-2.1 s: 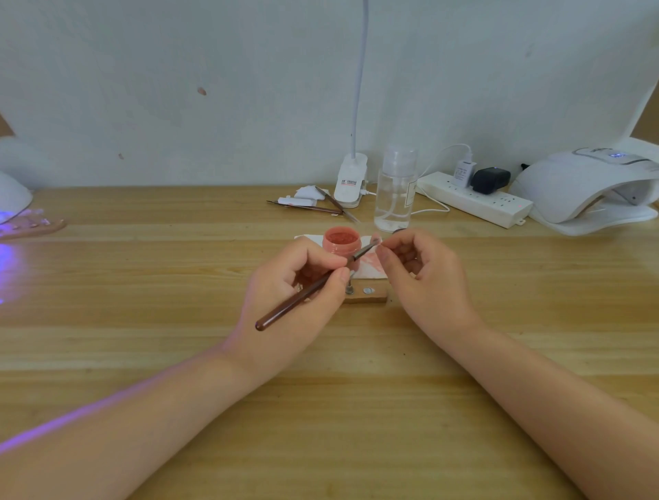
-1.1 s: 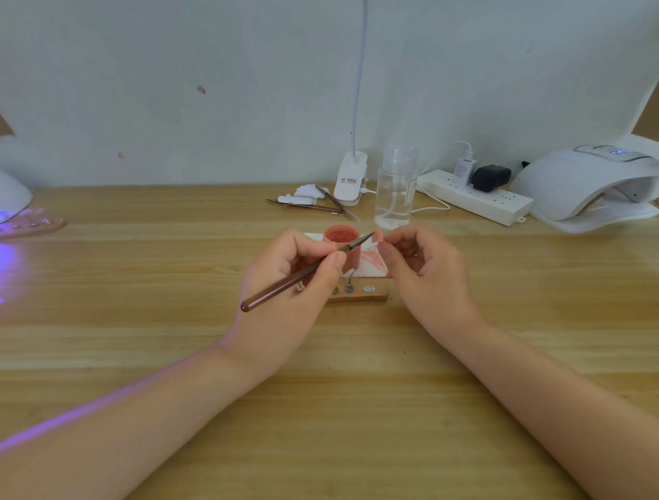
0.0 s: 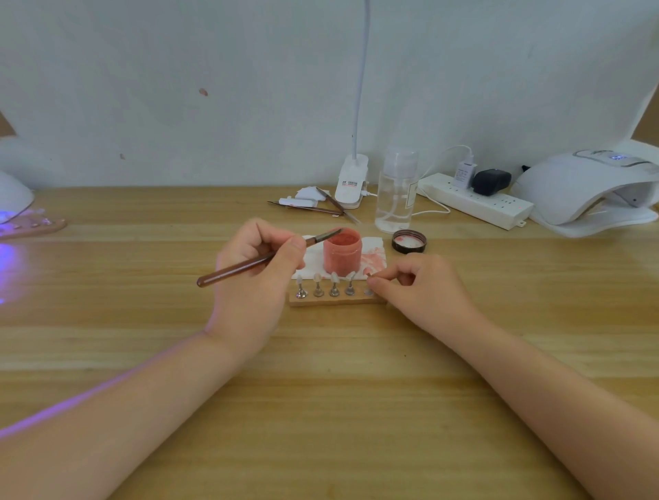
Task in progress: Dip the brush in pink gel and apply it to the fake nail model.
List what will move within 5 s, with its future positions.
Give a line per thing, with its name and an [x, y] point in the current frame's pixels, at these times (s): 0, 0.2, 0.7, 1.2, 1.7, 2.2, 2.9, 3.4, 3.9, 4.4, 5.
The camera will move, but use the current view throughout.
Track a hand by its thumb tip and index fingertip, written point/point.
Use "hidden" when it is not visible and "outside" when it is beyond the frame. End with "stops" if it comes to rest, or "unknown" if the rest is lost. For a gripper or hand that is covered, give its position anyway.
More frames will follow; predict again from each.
brown-handled nail brush: [270, 257] [271, 258] [273, 258] [274, 258] [275, 259] [276, 260] [274, 259] [279, 260] [280, 261] [283, 264] [309, 285]
wooden nail stand base: [338, 296] [338, 296] [338, 296] [338, 296] [344, 294] [375, 284] stops
fake nail on metal peg: [370, 280] [369, 280] [377, 282] [372, 283] [377, 282] [404, 269] hidden hidden hidden hidden hidden
fake nail on metal peg: [350, 283] [350, 283] [350, 283] [350, 283] [357, 283] [386, 271] [384, 272] [384, 272] [385, 272] [383, 261] [374, 252]
fake nail on metal peg: [335, 285] [335, 285] [335, 285] [335, 285] [341, 284] [372, 274] stops
left hand: [300, 238]/[295, 248] [301, 239]/[297, 249] [302, 240]/[299, 250] [305, 240]/[302, 251] [306, 241]/[301, 252] [301, 245]/[302, 253] [301, 244]/[303, 251] [305, 246]/[306, 254] [308, 246]/[307, 254] [317, 246]/[312, 255] [338, 270]/[343, 267]
right hand: [367, 277]/[371, 287] [364, 279]/[370, 288] [365, 291]/[373, 288] [363, 287]/[370, 289] [366, 299]/[373, 282] [396, 283]/[399, 274] [384, 272]/[388, 281] [376, 265]/[382, 276] [377, 269]/[397, 289] [380, 262]/[383, 267] [372, 257]/[372, 257]

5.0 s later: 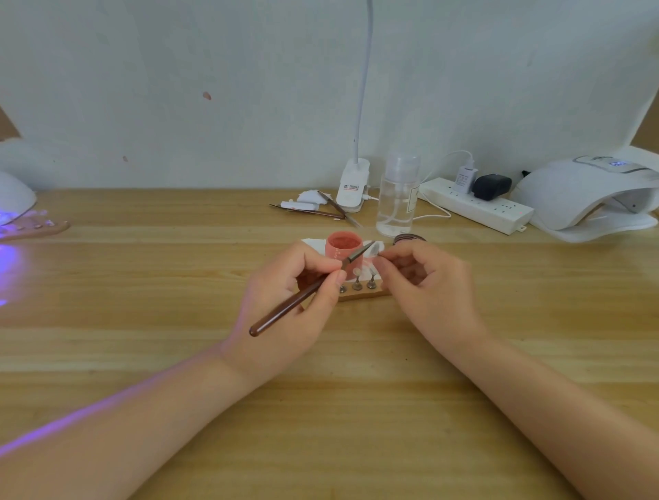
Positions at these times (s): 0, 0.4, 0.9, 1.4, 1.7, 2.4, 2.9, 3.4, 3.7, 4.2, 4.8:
brown-handled nail brush: [312, 289] [313, 295] [314, 291] [299, 284] [305, 277] [305, 197] [319, 204] [282, 208] [274, 213] [263, 204] [258, 215]
left hand: [341, 273]/[346, 271] [346, 277]/[342, 278] [343, 277]/[344, 272] [334, 266]/[330, 272] [337, 264]/[335, 268] [317, 197]/[319, 215] [328, 217]/[330, 224] [293, 211]/[291, 211] [285, 216]/[281, 216] [278, 208]/[274, 208] [273, 216]/[268, 216]

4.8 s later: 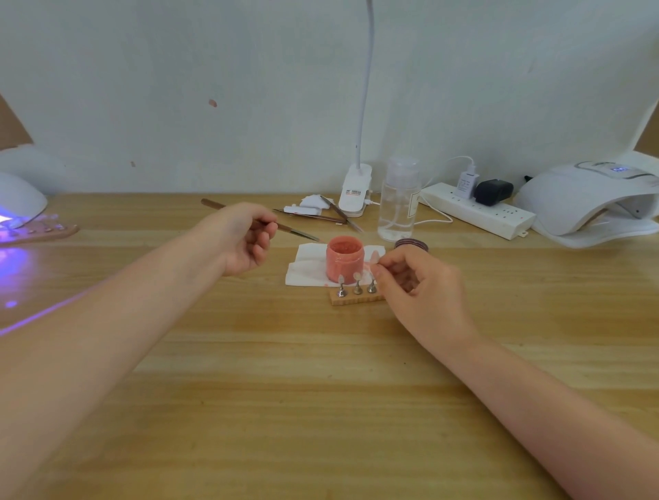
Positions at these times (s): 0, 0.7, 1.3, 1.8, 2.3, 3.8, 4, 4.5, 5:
brown-handled nail brush: [261, 221] [319, 277] [322, 291] [310, 274] [298, 275] [299, 280] [306, 273] [299, 273] [294, 273]
left hand: [275, 222]/[270, 221] [346, 266]/[353, 269] [348, 276]/[346, 280] [348, 260]/[340, 264] [335, 257]/[326, 271] [336, 264]/[328, 274] [340, 259]/[337, 262] [337, 255]/[327, 266] [334, 254]/[323, 272]

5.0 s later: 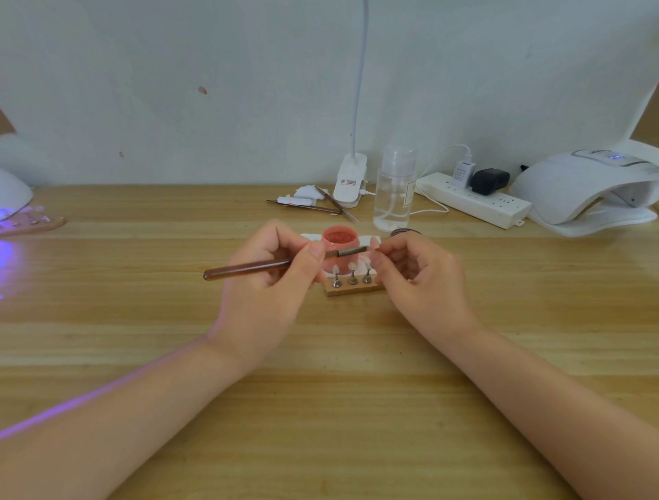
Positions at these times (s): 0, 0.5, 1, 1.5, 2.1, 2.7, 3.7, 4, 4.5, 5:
brown-handled nail brush: [286, 262] [290, 267] [304, 271] [300, 263] [300, 263] [299, 262] [294, 263] [296, 275] [302, 281] [293, 265]
left hand: [327, 241]/[317, 260] [327, 249]/[321, 264] [339, 263]/[336, 267] [338, 249]/[330, 253] [338, 251]/[331, 253] [333, 249]/[327, 251] [326, 246]/[324, 252] [331, 260]/[325, 270] [336, 269]/[333, 275] [335, 245]/[322, 261]

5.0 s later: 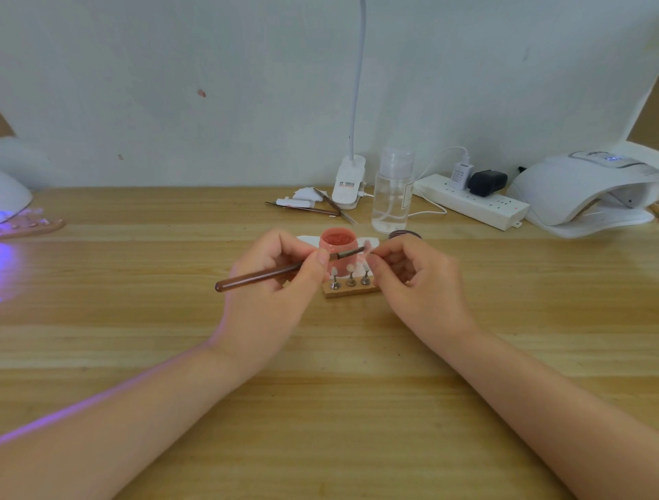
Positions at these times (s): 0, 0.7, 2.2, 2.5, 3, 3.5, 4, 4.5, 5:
brown-handled nail brush: [291, 267] [283, 267] [273, 260] [275, 259] [275, 260] [274, 260] [304, 282] [308, 283] [298, 289]
fake nail on metal peg: [369, 252] [375, 248] [384, 270] hidden hidden hidden hidden hidden hidden
fake nail on metal peg: [366, 275] [366, 275] [372, 273] [371, 273] [369, 275] [374, 274] [366, 257] stops
left hand: [333, 247]/[320, 263] [314, 251]/[309, 267] [300, 243]/[301, 254] [302, 243]/[303, 254] [302, 245]/[303, 256] [302, 242]/[302, 254] [334, 266]/[335, 269] [338, 270]/[339, 268] [331, 269]/[323, 280]
right hand: [369, 258]/[369, 258] [372, 255]/[372, 250] [373, 268]/[383, 277] [367, 265]/[372, 275] [365, 263]/[371, 278] [368, 269]/[378, 277] [367, 260]/[364, 257] stops

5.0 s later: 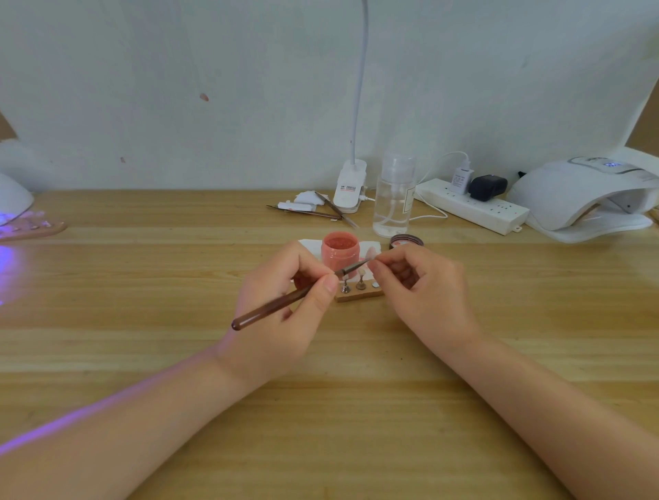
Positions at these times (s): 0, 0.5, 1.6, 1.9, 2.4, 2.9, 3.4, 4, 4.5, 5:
brown-handled nail brush: [302, 293] [310, 291] [303, 278] [305, 295] [299, 282] [314, 198] [311, 200] [264, 215] [275, 219] [269, 218]
left hand: [334, 273]/[327, 284] [340, 279]/[341, 279] [336, 264]/[335, 268] [340, 279]/[333, 284] [332, 265]/[329, 272] [324, 209]/[323, 217] [325, 209]/[320, 215] [276, 217]/[273, 217] [286, 220]/[281, 221] [282, 221]/[279, 223]

